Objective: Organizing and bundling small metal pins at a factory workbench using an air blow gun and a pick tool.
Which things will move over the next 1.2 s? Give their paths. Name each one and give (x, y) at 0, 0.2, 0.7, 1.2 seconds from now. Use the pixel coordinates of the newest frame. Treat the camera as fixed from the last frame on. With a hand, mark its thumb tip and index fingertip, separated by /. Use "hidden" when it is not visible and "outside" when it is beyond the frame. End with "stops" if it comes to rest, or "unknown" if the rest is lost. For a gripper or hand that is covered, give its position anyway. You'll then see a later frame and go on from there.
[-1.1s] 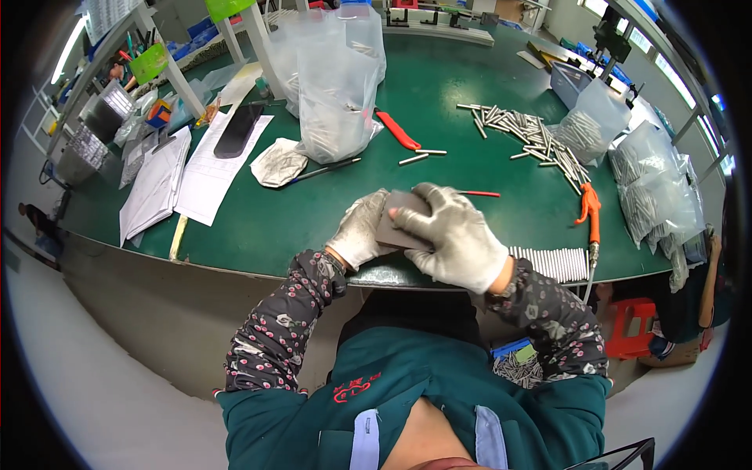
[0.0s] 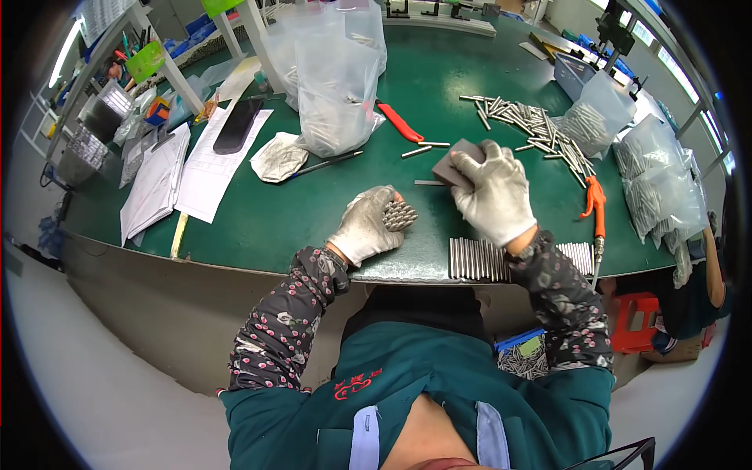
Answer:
right hand: (447, 193)/(448, 175) (436, 207)/(437, 189) (440, 207)/(436, 184) (448, 206)/(443, 178)

